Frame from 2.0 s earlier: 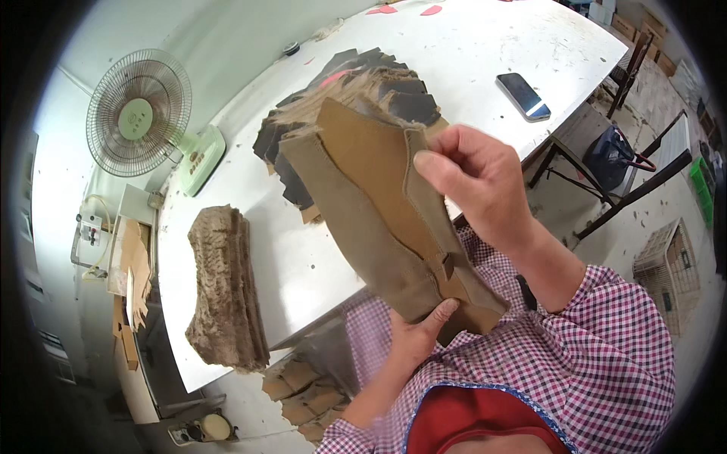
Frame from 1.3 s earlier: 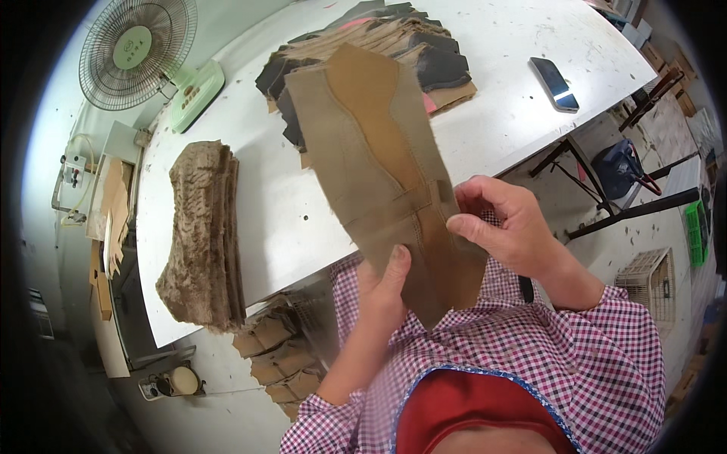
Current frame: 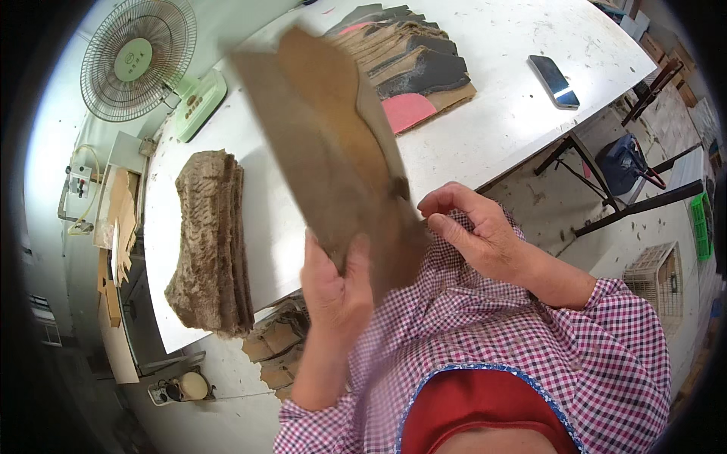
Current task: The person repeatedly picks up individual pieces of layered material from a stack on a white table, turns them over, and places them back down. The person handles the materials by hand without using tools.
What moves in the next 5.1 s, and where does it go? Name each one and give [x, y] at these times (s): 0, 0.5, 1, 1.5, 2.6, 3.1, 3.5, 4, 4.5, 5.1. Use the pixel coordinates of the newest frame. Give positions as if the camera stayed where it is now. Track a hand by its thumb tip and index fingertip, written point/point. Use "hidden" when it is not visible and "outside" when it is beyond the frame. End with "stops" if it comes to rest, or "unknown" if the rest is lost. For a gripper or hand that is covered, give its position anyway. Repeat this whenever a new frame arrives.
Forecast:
fur-lined tan and olive boot panel: [335, 165] [397, 194] [391, 206] [397, 201] [434, 180] [427, 185] [413, 181] [445, 171] [401, 195] [215, 196]
left hand: [361, 242]/[341, 200] [421, 235]/[417, 236] [308, 213]/[320, 216] [324, 213]/[319, 219] [413, 183]/[399, 151] [417, 190]/[410, 154] [465, 174]/[466, 140] [445, 173]/[433, 134] [338, 212]/[311, 181] [179, 193]/[190, 205]
right hand: [436, 219]/[429, 209] [415, 186]/[410, 179] [403, 200]/[388, 179] [408, 204]/[394, 177] [478, 139]/[485, 138] [474, 136]/[481, 133] [476, 130]/[480, 128] [452, 177]/[452, 136] [461, 166]/[459, 123] [486, 137]/[479, 117]

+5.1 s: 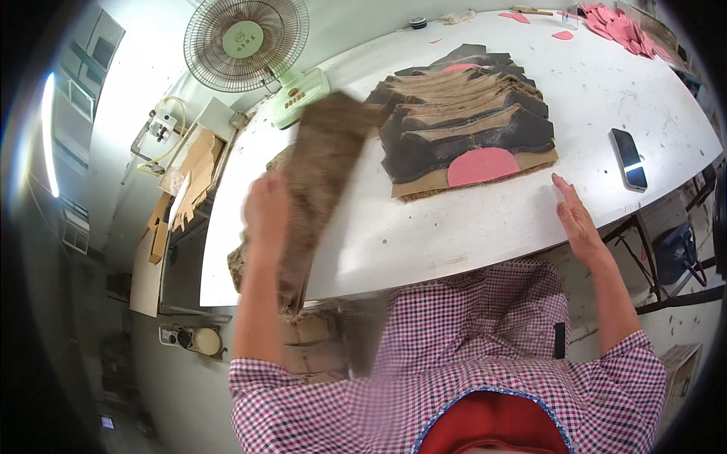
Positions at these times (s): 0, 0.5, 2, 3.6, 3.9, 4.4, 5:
fur-lined tan and olive boot panel: [312, 187] [284, 218] stops
tan and olive leather boot upper: [426, 184] [426, 184] hidden [450, 261] [449, 259] [446, 257] [470, 249]
brown fur lining with grey backing: [443, 148] [443, 148] [481, 247] [484, 222] [475, 185] [482, 203] [511, 194]
left hand: [275, 173]/[280, 186] [260, 204]/[250, 207] [452, 196]/[500, 187] [436, 291]/[460, 250] [437, 300]/[462, 255] [436, 304]/[464, 260] [480, 305]/[477, 270]
right hand: [558, 202]/[556, 182] [555, 206]/[549, 192] [516, 249]/[503, 244] [532, 242]/[536, 226] [512, 274]/[515, 259] [508, 284]/[515, 274] [525, 254]/[525, 256]

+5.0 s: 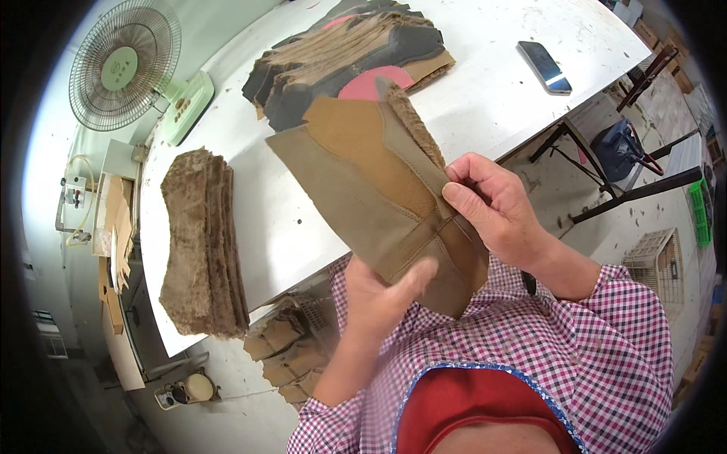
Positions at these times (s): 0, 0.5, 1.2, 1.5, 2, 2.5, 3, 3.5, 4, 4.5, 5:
tan and olive leather boot upper: [386, 204] [397, 205] [398, 208] [376, 224] [380, 234] [384, 261] [377, 261] [362, 269] [381, 270] [384, 268] [392, 266]
brown fur lining with grey backing: [418, 131] [418, 132] [412, 136] [393, 156] [418, 179] [426, 194] [387, 200] [372, 211] [362, 203] [376, 215] [384, 220]
left hand: [418, 262]/[402, 224] [397, 266]/[394, 218] [364, 273]/[379, 217] [309, 223]/[333, 186] [323, 240]/[346, 200] [335, 273]/[353, 225] [315, 270]/[334, 225] [313, 285]/[334, 230] [335, 281]/[353, 229] [355, 280]/[375, 235] [370, 275]/[381, 231]
right hand: [450, 191]/[451, 193] [452, 187]/[458, 188] [455, 195]/[460, 195] [450, 221]/[456, 217] [440, 146]/[405, 150] [412, 162]/[400, 164] [416, 180]/[416, 155] [425, 265]/[426, 245] [428, 263]/[436, 244] [432, 257]/[441, 239] [431, 242]/[444, 232]

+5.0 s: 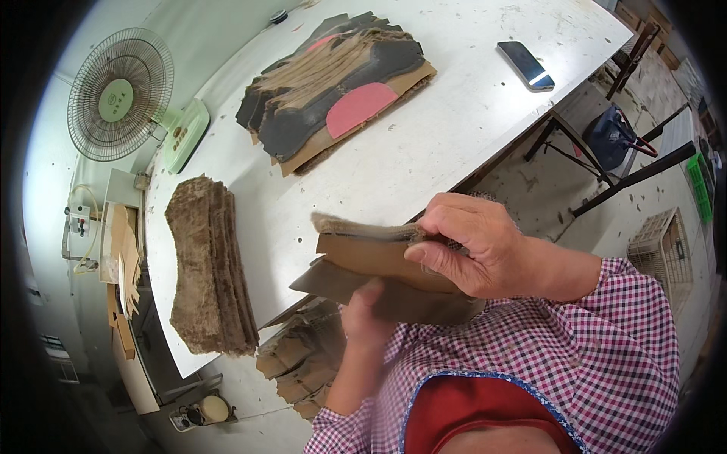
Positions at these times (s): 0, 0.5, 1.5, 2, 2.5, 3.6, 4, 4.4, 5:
tan and olive leather boot upper: [386, 275] [372, 192] [335, 223] [320, 233] [302, 232] [298, 212] [299, 206] [323, 205] [375, 195]
brown fur lining with grey backing: [375, 232] [483, 248] [417, 212] [398, 205] [370, 217] [383, 217] [368, 191] [372, 178] [373, 97]
left hand: [367, 285]/[376, 243] [437, 313]/[437, 272] [397, 310]/[381, 250] [368, 289]/[346, 242] [372, 304]/[355, 250] [406, 277]/[378, 245] [415, 275]/[390, 244] [429, 276]/[406, 249] [456, 277]/[443, 259]
right hand: [419, 249]/[429, 239] [406, 91]/[386, 105] [390, 190]/[388, 190] [427, 152]/[424, 143] [425, 263]/[429, 245] [425, 264]/[430, 248] [426, 256]/[432, 245] [427, 245]/[432, 231] [438, 168]/[430, 157]

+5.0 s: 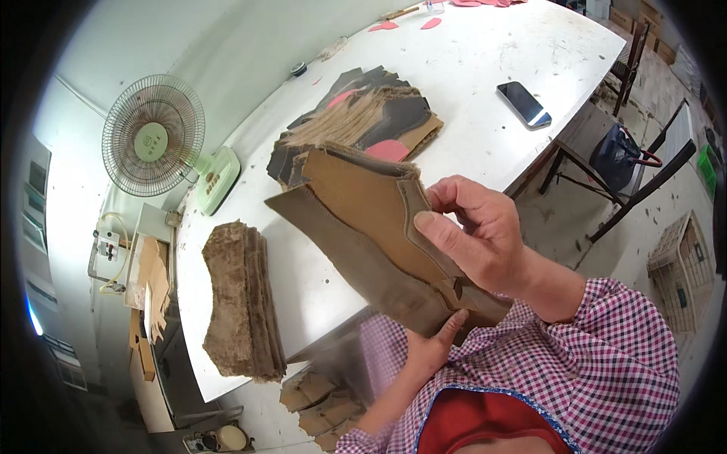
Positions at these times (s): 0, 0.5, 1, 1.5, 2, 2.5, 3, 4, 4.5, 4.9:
tan and olive leather boot upper: [386, 244] [366, 213] [407, 255] [396, 257] [401, 257] [405, 252] [412, 252] [241, 297] [232, 306] [194, 325]
brown fur lining with grey backing: [381, 162] [390, 116] [403, 254] [391, 256] [395, 256] [408, 248] [410, 249] [242, 294] [233, 303] [196, 325]
stack of brown fur-lined panels: [242, 302] [242, 302] [242, 302] [242, 302] [242, 302] [242, 302] [242, 302] [242, 302] [238, 306] [201, 327]
left hand: [463, 311]/[451, 295] [404, 310]/[397, 295] [401, 290]/[382, 270] [334, 282]/[339, 270] [338, 270]/[332, 279] [331, 270]/[322, 258] [399, 242]/[377, 217] [224, 298]/[221, 304] [273, 312]/[235, 284] [229, 329]/[193, 312]
right hand: [427, 224]/[422, 215] [422, 151]/[414, 158] [429, 210]/[434, 206] [412, 251]/[396, 231] [412, 262]/[396, 233] [381, 294]/[366, 251] [418, 238]/[413, 198] [465, 169]/[456, 165] [467, 171]/[456, 170] [470, 174]/[461, 170]

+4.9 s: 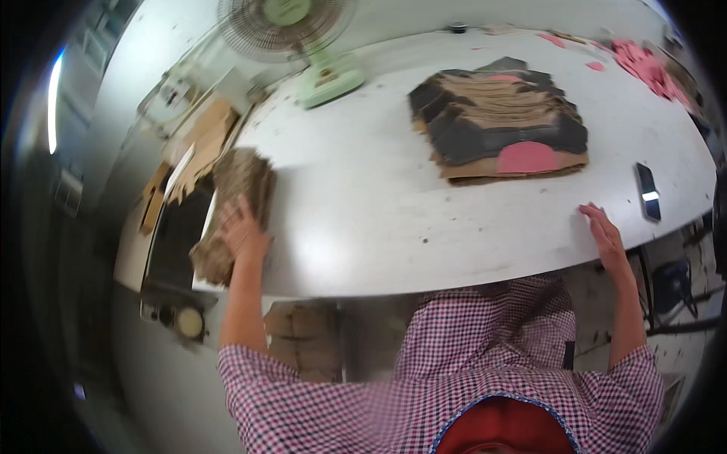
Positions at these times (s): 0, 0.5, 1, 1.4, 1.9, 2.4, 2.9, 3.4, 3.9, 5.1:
brown fur lining with grey backing: [233, 210] [212, 220] stops
stack of brown fur-lined panels: [239, 216] [225, 226] stops
fanned stack of grey and tan pieces: [500, 119] [500, 119] [499, 138] [485, 156] stops
tan and olive leather boot upper: [475, 168] [475, 168] [464, 202] [454, 244] [454, 244] [454, 244] [446, 206] [488, 240] [474, 275] [453, 275]
brown fur lining with grey backing: [491, 143] [491, 143] [487, 169] [479, 210] [488, 214] [532, 275] [511, 239] [560, 208] [527, 248] [512, 229]
pink half-round heel piece: [527, 158] [527, 158] [523, 189] [520, 231] [514, 231] [523, 221] [529, 221] [535, 222] [541, 223] [541, 223]
left hand: [269, 232]/[240, 196] [338, 153]/[318, 136] [436, 139]/[430, 134] [416, 195]/[395, 176] [491, 259]/[489, 258] [509, 231]/[509, 216] [474, 251]/[507, 241] [485, 288]/[492, 261] [456, 319]/[487, 280] [469, 324]/[493, 286]
right hand: [592, 220]/[583, 211] [598, 154]/[595, 153] [573, 149]/[572, 152] [585, 199]/[600, 185] [519, 223]/[520, 219] [551, 272]/[547, 261] [544, 285]/[536, 247] [560, 240]/[558, 229] [505, 260]/[498, 258] [542, 305]/[547, 296]

